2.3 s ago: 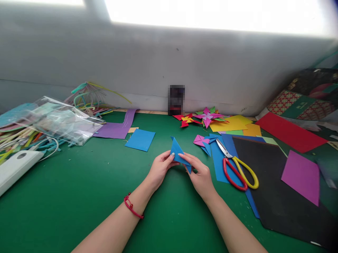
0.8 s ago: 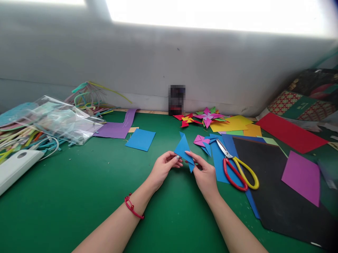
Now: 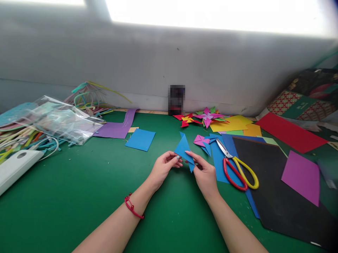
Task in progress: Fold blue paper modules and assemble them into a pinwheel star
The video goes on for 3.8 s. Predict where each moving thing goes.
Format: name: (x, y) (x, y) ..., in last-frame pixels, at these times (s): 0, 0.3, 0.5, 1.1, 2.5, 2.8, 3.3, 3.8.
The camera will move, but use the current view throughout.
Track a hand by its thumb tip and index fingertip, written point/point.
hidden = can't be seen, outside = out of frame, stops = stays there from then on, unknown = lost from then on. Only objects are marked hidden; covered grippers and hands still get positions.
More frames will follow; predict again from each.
folded blue paper module: (184, 151) (185, 151) (186, 150) (180, 158) (176, 165) (178, 167) (183, 158) (185, 160)
left hand: (179, 157)/(179, 158) (178, 155)/(179, 157) (172, 152)/(176, 156) (175, 153)/(179, 151) (178, 161)/(179, 154) (179, 163)/(180, 155) (182, 161)/(186, 156) (185, 166)/(189, 159)
right hand: (196, 166)/(187, 153) (195, 165)/(188, 153) (195, 164)/(189, 152) (188, 167)/(181, 159) (185, 170)/(178, 164) (185, 174)/(180, 165) (186, 165)/(189, 170) (189, 161)/(192, 159)

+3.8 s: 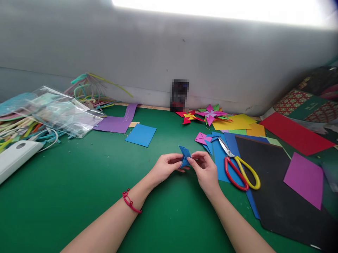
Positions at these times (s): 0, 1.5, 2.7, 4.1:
folded blue paper module: (185, 157) (182, 164) (184, 175) (185, 174)
left hand: (186, 163)/(190, 157) (181, 156)/(181, 159) (184, 162)/(182, 167) (184, 160)/(185, 166)
right hand: (190, 158)/(193, 157) (186, 164)/(188, 168) (185, 165)/(188, 173) (188, 163)/(191, 171)

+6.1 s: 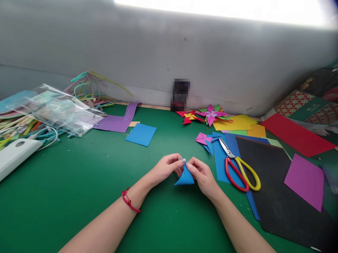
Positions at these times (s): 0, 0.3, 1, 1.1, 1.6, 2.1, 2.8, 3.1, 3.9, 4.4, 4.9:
folded blue paper module: (185, 175) (185, 176) (180, 169) (180, 169) (181, 169) (180, 169) (181, 171) (180, 172) (181, 179) stops
left hand: (186, 160)/(184, 167) (186, 164)/(183, 168) (183, 158)/(179, 164) (183, 158)/(179, 164) (185, 161)/(182, 169) (183, 160)/(180, 168) (184, 161)/(180, 170) (183, 158)/(179, 170) (183, 163)/(182, 176) (181, 157)/(178, 177) (185, 161)/(180, 172)
right hand: (188, 164)/(191, 172) (187, 165)/(190, 173) (183, 168)/(187, 181) (183, 168)/(186, 181) (185, 167)/(186, 179) (185, 169)/(187, 181) (185, 171)/(189, 182) (184, 173)/(189, 183) (185, 169)/(187, 177) (184, 170)/(187, 179) (186, 168)/(188, 178)

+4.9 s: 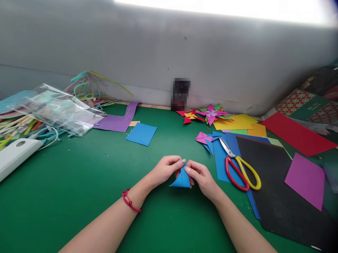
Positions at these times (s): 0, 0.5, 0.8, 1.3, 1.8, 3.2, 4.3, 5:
folded blue paper module: (182, 178) (178, 164) (183, 161) (185, 163) (188, 166) (188, 168) (185, 163) (183, 160)
left hand: (186, 161)/(180, 172) (175, 149)/(174, 162) (178, 151)/(180, 160) (180, 153)/(181, 163) (186, 160)/(185, 167) (184, 159)/(183, 166) (180, 154)/(178, 163) (178, 152)/(176, 161)
right hand: (186, 167)/(189, 177) (185, 165)/(182, 171) (190, 160)/(186, 163) (188, 161)/(186, 163) (191, 165)/(194, 170) (190, 161)/(182, 172) (185, 164)/(180, 171) (183, 165)/(181, 171)

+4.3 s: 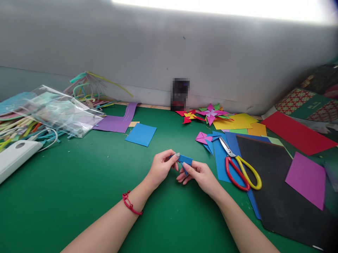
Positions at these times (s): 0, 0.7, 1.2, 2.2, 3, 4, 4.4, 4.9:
folded blue paper module: (185, 163) (183, 160) (181, 158) (180, 157) (181, 157) (184, 176) stops
left hand: (180, 155)/(178, 163) (178, 153)/(176, 161) (176, 151)/(175, 159) (174, 150)/(174, 159) (174, 149)/(173, 159) (183, 160)/(178, 171) (183, 160)/(179, 170) (183, 159)/(180, 169)
right hand: (185, 165)/(180, 171) (183, 165)/(181, 172) (182, 166)/(183, 172) (182, 165)/(183, 178) stops

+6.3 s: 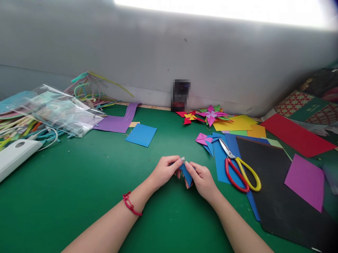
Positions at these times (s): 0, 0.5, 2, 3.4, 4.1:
left hand: (184, 159)/(182, 172) (183, 159)/(179, 173) (181, 163)/(185, 157) (185, 159)/(182, 169) (180, 167)/(184, 169)
right hand: (187, 165)/(185, 178) (186, 165)/(185, 177) (183, 172)/(184, 182) (189, 162)/(189, 172) (182, 172)/(184, 183)

